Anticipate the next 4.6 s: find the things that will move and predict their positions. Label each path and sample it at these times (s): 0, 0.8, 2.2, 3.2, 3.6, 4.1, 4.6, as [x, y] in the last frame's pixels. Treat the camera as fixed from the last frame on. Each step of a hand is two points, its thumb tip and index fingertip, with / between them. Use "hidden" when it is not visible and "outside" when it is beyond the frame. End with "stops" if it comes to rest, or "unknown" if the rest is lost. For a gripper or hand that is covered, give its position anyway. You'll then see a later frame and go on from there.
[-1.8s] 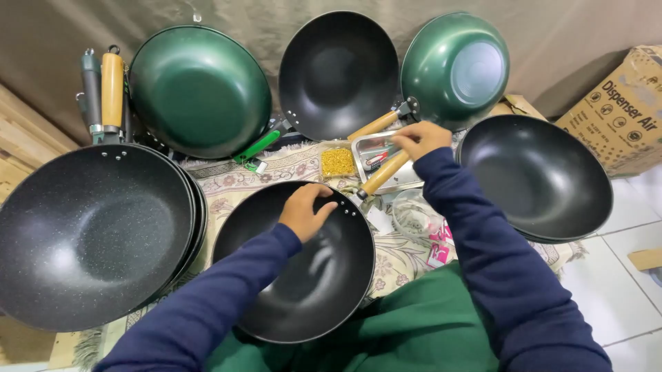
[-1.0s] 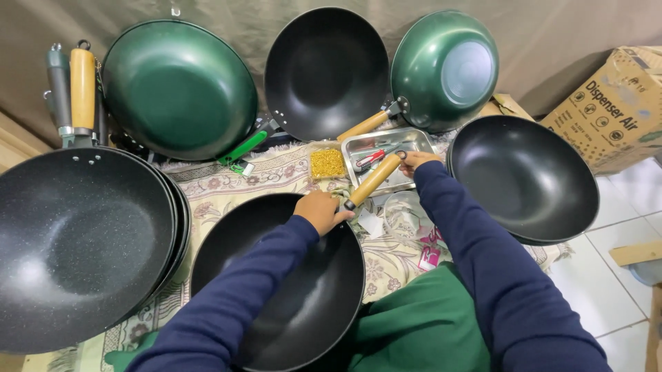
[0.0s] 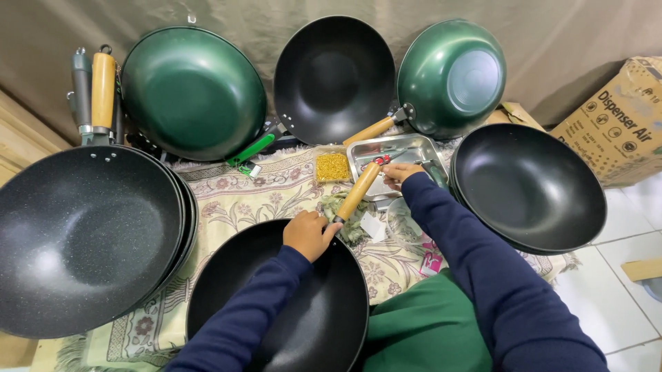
black wok with wooden handle: [278, 307] [281, 303] [274, 292] stops
left hand: [340, 226]/[322, 231] [379, 175]/[377, 162] [388, 160]/[383, 162] [387, 161]/[385, 154] [386, 164]/[383, 154] stops
right hand: [382, 170]/[383, 168] [383, 169]/[383, 165] [386, 170]/[386, 168] [391, 166]/[394, 159] [389, 164]/[391, 156] [388, 161]/[389, 151] [387, 169]/[388, 159]

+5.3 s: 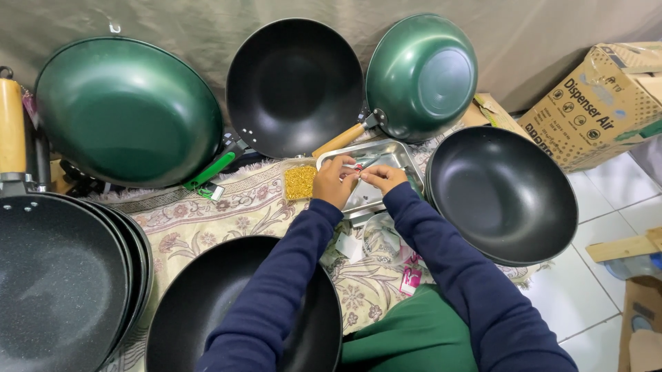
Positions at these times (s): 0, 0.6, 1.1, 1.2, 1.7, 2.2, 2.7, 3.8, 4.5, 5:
black wok with wooden handle: [244, 324] [243, 324] [243, 324] [243, 323] [242, 323] [241, 325] [244, 334] [252, 335] [254, 333] [256, 330]
crumpled pale green cloth: [332, 252] [332, 252] [332, 252] [332, 252] [332, 252] [332, 252] [332, 252] [333, 238] [318, 199] [329, 186]
left hand: [359, 176]/[353, 167] [357, 174]/[358, 169] [356, 172]/[362, 167] [357, 172]/[362, 167] [357, 171]/[363, 169] [355, 176]/[357, 168] [336, 216]/[326, 200] [317, 241]/[310, 224] [318, 240]/[311, 223] [320, 239]/[312, 231]
right hand: [360, 176]/[363, 171] [362, 175]/[364, 172] [363, 177]/[363, 175] [363, 178]/[363, 176] [361, 177]/[361, 176] [361, 177]/[361, 175] [352, 199]/[356, 201] [347, 227]/[336, 214] [325, 194]/[331, 177] [330, 177]/[336, 163]

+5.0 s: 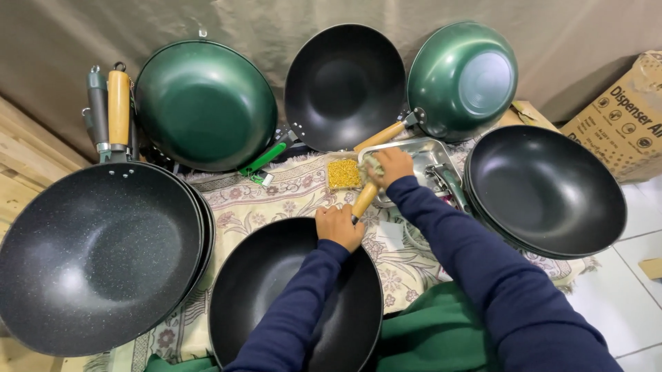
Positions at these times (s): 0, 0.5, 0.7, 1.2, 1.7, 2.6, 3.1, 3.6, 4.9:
black wok with wooden handle: [297, 302] [296, 302] [296, 302] [297, 302] [296, 302] [294, 303] [295, 302] [293, 305] [309, 276]
crumpled pale green cloth: [371, 168] [349, 203] [362, 184] [358, 201] [367, 182] [352, 208] [360, 191] [354, 208] [380, 182]
left hand: [358, 223]/[350, 217] [357, 225]/[351, 221] [359, 224]/[351, 217] [359, 224]/[353, 217] [360, 225]/[352, 217] [358, 224]/[350, 220] [359, 223]/[352, 216] [361, 219]/[342, 212] [245, 246]/[257, 206]
right hand: [367, 170]/[374, 157] [340, 202]/[344, 193] [356, 187]/[359, 174] [347, 194]/[354, 189] [359, 179]/[363, 174] [343, 200]/[345, 194] [361, 191]/[352, 182] [367, 207]/[350, 197] [388, 174]/[376, 170]

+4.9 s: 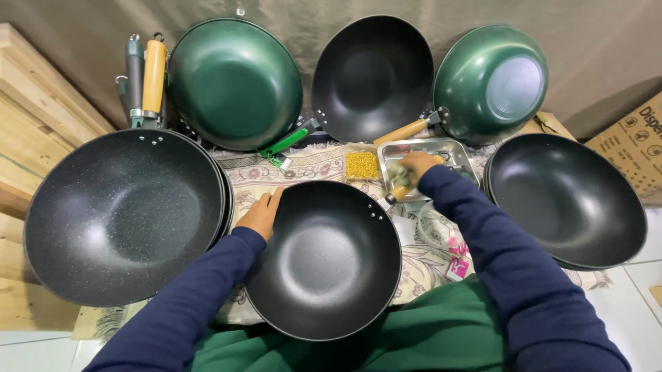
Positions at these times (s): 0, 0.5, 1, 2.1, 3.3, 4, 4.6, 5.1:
black wok with wooden handle: [323, 260] [323, 259] [326, 259] [333, 254] [339, 241] [340, 241] [340, 240] [344, 237]
crumpled pale green cloth: [401, 177] [381, 195] [410, 174] [386, 188] [394, 183] [368, 186] [369, 271] [360, 204]
left hand: [264, 225]/[280, 187] [265, 215]/[278, 188] [267, 216]/[278, 189] [275, 207]/[284, 187] [271, 213]/[271, 198] [271, 213]/[270, 200] [273, 212]/[271, 199] [275, 209]/[274, 195]
right hand: [408, 172]/[396, 166] [388, 198]/[377, 189] [427, 168]/[411, 163] [392, 193]/[388, 178] [399, 189]/[393, 175] [379, 195]/[373, 187] [375, 277]/[358, 263] [358, 191]/[354, 191]

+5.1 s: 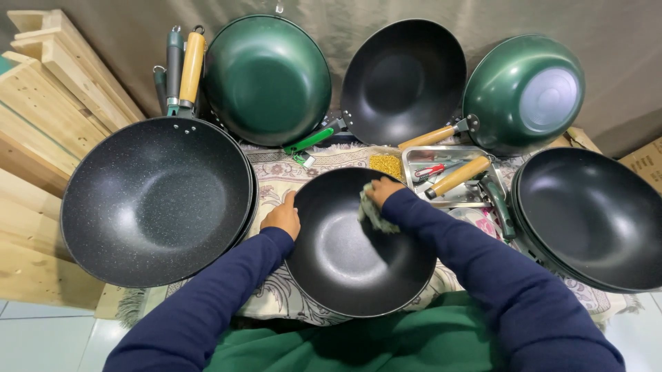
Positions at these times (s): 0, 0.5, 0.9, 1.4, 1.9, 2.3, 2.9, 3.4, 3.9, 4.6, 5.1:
crumpled pale green cloth: [376, 210] [324, 200] [315, 246] [345, 284] [373, 218] [383, 231] [325, 283] [318, 217] [354, 188] [313, 274] [373, 297]
left hand: [293, 209]/[293, 194] [302, 200]/[294, 194] [312, 203]/[304, 181] [344, 257]/[339, 228] [337, 278]/[332, 242] [326, 265]/[327, 238] [323, 216]/[307, 193] stops
right hand: [375, 196]/[371, 196] [339, 215]/[317, 189] [332, 275]/[303, 253] [353, 281]/[327, 261] [377, 211]/[372, 210] [371, 213]/[382, 220] [328, 289]/[314, 262] [320, 225]/[310, 218] [361, 190]/[360, 185] [326, 292]/[297, 254] [386, 308]/[357, 296]

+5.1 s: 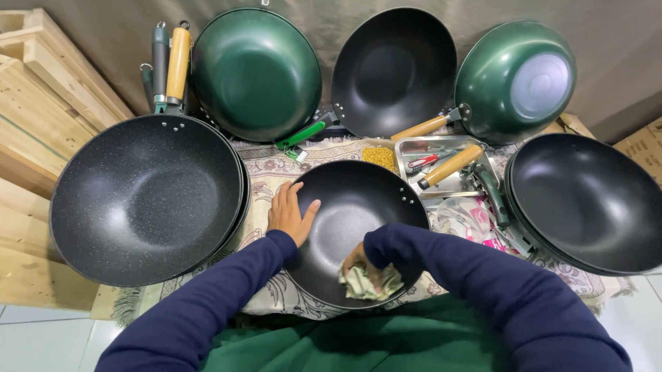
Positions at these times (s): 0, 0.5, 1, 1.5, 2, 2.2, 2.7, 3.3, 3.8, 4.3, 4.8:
crumpled pale green cloth: [370, 281] [383, 190] [352, 183] [316, 262] [389, 262] [397, 234] [339, 185] [319, 269] [396, 255] [403, 191] [429, 169]
right hand: [383, 291]/[355, 281] [384, 197]/[382, 197] [362, 200]/[346, 184] [329, 264]/[313, 246] [377, 260]/[365, 259] [378, 215]/[376, 216] [348, 209]/[333, 183] [337, 290]/[306, 258] [400, 254]/[385, 245] [418, 198]/[404, 179] [443, 171]/[429, 160]

